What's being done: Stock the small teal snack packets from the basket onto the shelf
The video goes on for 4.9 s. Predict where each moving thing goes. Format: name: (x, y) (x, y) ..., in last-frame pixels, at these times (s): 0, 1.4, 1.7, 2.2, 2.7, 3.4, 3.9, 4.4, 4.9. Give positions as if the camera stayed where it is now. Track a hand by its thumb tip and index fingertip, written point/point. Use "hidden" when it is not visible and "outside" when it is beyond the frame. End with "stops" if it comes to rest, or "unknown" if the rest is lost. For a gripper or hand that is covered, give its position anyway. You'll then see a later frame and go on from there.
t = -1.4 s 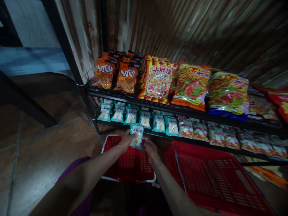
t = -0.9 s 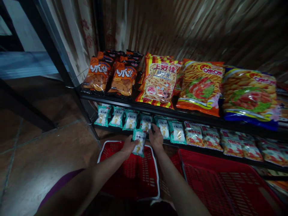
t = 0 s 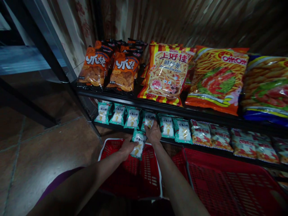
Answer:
small teal snack packet: (138, 144) (134, 137) (133, 137) (134, 138) (135, 138) (142, 141) (139, 144) (132, 165) (124, 201)
left hand: (138, 143)/(138, 139) (135, 137)/(134, 132) (133, 137)/(132, 132) (134, 137)/(133, 133) (133, 135)/(132, 132) (143, 139)/(141, 134) (140, 145)/(138, 141) (128, 142)/(128, 142) (124, 161)/(122, 163)
right hand: (146, 125)/(154, 119) (137, 122)/(136, 122) (136, 125)/(135, 127) (138, 125)/(137, 126) (137, 123)/(137, 124) (150, 129)/(148, 129) (144, 127)/(143, 130) (140, 139)/(140, 142) (138, 173)/(136, 166)

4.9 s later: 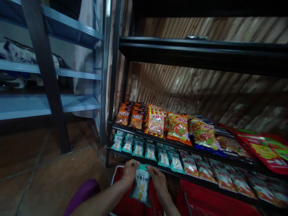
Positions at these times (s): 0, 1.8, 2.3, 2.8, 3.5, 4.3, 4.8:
small teal snack packet: (142, 185) (151, 193) (146, 190) (145, 167) (142, 163) (134, 156) (130, 151)
left hand: (141, 163)/(139, 166) (151, 193)/(147, 186) (146, 186)/(143, 185) unknown
right hand: (148, 167)/(146, 170) (154, 175)/(153, 175) (152, 187)/(149, 182) (149, 179)/(149, 173) (142, 175)/(145, 171) (133, 166)/(135, 164) (130, 157)/(132, 157)

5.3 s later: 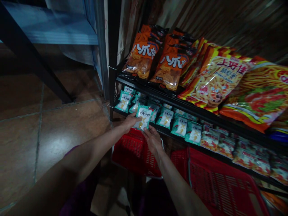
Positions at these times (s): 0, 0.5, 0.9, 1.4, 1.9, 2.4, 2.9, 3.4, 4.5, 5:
small teal snack packet: (144, 117) (155, 121) (161, 125) (164, 130) (164, 127) (162, 124) (157, 128) (153, 129) (159, 129) (153, 129)
left hand: (142, 118)/(142, 116) (146, 124)/(145, 121) (154, 131)/(151, 127) (156, 135)/(155, 132) (157, 133)/(155, 129) (160, 130)/(156, 124) (155, 120)/(153, 121) (145, 116)/(147, 119) (151, 130)/(148, 129) (149, 135)/(149, 130)
right hand: (145, 128)/(147, 125) (156, 131)/(159, 131) (165, 133)/(167, 134) (172, 139)/(173, 139) (167, 139)/(170, 134) (165, 139)/(166, 133) (161, 145)/(151, 137) (157, 145)/(152, 140) (163, 139)/(165, 140) (156, 140)/(159, 139)

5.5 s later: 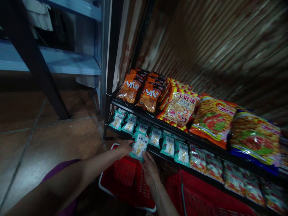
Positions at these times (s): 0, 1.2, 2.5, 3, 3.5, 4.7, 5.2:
small teal snack packet: (140, 146) (131, 128) (130, 127) (129, 126) (130, 126) stops
left hand: (132, 150)/(137, 145) (126, 134)/(125, 126) (127, 132)/(126, 125) (127, 132)/(126, 124) (128, 131)/(126, 124) (128, 132)/(126, 125) (129, 135)/(127, 126)
right hand: (142, 151)/(143, 150) (131, 133)/(134, 133) (130, 131)/(131, 130) unknown

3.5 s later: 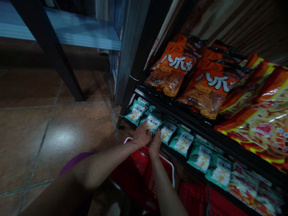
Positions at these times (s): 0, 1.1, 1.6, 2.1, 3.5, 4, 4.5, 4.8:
small teal snack packet: (153, 124) (154, 125) (156, 128) (159, 131) (180, 158) (180, 160) (188, 153) (186, 154)
small teal snack packet: (182, 142) (182, 142) (182, 142) (182, 142) (182, 139) (181, 138) (182, 135) (183, 133)
left hand: (149, 131)/(147, 122) (150, 133)/(148, 122) (152, 137)/(149, 125) (155, 140)/(152, 127) (177, 163)/(173, 149) (177, 164)/(176, 152) (186, 159)/(183, 145) (185, 158)/(182, 144)

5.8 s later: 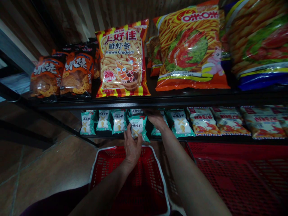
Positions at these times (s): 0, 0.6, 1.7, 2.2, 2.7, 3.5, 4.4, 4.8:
small teal snack packet: (138, 128) (138, 126) (139, 122) stops
left hand: (139, 134)/(130, 124) (139, 132)/(130, 123) (142, 130)/(133, 121) (138, 123)/(130, 117) (136, 114)/(133, 111) (137, 111)/(132, 109) (138, 119)/(130, 113) (140, 130)/(132, 119)
right hand: (145, 111)/(140, 112) (149, 112)/(142, 111) (141, 112)/(140, 113) (144, 111)/(142, 113) (144, 107)/(142, 106) (145, 110)/(144, 110) stops

